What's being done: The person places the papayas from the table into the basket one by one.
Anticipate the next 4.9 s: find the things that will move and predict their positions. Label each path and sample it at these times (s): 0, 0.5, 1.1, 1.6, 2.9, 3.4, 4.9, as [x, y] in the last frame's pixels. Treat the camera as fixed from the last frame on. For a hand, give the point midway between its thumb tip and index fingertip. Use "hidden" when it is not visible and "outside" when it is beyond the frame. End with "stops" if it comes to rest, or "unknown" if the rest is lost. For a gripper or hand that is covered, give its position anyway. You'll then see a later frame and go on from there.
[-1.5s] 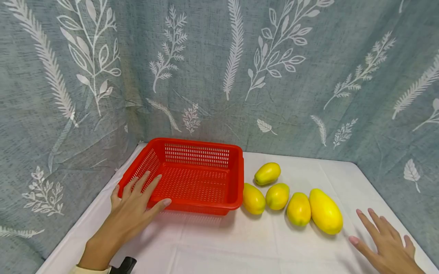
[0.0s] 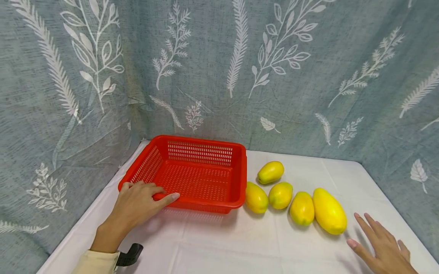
large yellow papaya: [330, 212] [330, 212] [330, 212] [330, 212] [330, 210] [339, 210] [325, 206]
right hand: [339, 222] [337, 213] [329, 205] [323, 203] [320, 203] [330, 203] [317, 202]

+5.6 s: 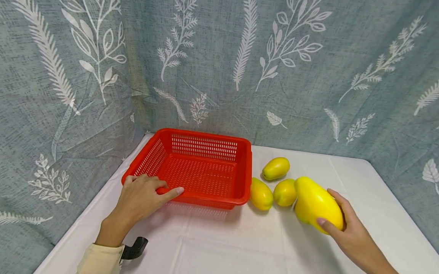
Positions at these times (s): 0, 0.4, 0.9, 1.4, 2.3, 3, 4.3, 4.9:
large yellow papaya: [320, 205] [309, 204] [298, 202] [284, 197] [249, 186] [229, 179] [193, 166] [185, 169]
right hand: [310, 200] [302, 200] [290, 198] [276, 192] [243, 183] [223, 175] [185, 161] [177, 163]

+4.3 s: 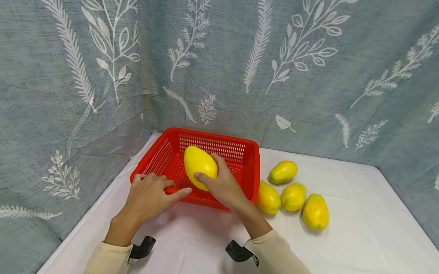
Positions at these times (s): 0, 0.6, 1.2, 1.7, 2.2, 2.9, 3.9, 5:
large yellow papaya: [202, 168] [193, 170] [186, 174] [181, 175] [181, 175] [185, 178] stops
right hand: [194, 162] [185, 164] [180, 170] [175, 176] [176, 177] [189, 169] [241, 174] [308, 203]

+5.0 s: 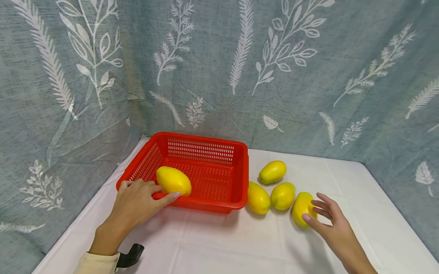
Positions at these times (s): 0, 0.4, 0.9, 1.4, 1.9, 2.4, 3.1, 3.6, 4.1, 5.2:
medium yellow papaya: [305, 210] [305, 210] [305, 210] [305, 209] [305, 208] [309, 209] [307, 206] [297, 207] [278, 203] [228, 186]
right hand: [298, 200] [301, 201] [298, 200] [293, 199] [293, 199] [296, 199] [293, 195] [283, 198] [264, 195] [216, 178]

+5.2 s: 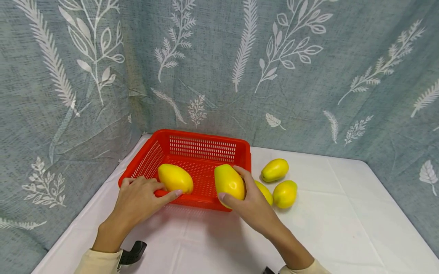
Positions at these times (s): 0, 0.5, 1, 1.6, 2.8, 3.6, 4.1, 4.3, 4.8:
medium yellow papaya: [230, 186] [215, 177] [208, 173] [203, 176] [203, 184] [204, 184] [209, 186] stops
right hand: [218, 177] [203, 168] [197, 168] [193, 172] [194, 183] [194, 177] [200, 171] [204, 172] [235, 178]

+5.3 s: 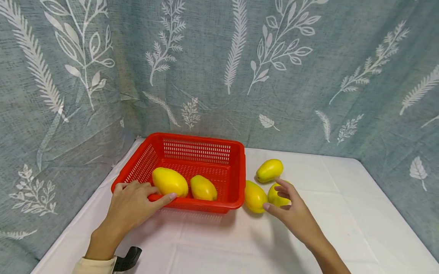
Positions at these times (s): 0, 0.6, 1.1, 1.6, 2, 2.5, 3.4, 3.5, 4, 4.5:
small greenish-yellow papaya: [279, 196] [279, 196] [279, 196] [279, 196] [280, 194] [278, 191] [285, 195] [286, 194] [289, 196] [285, 201]
right hand: [259, 189] [277, 198] [277, 194] [272, 190] [268, 188] [265, 187] [273, 189] [273, 188] [274, 189] [270, 193]

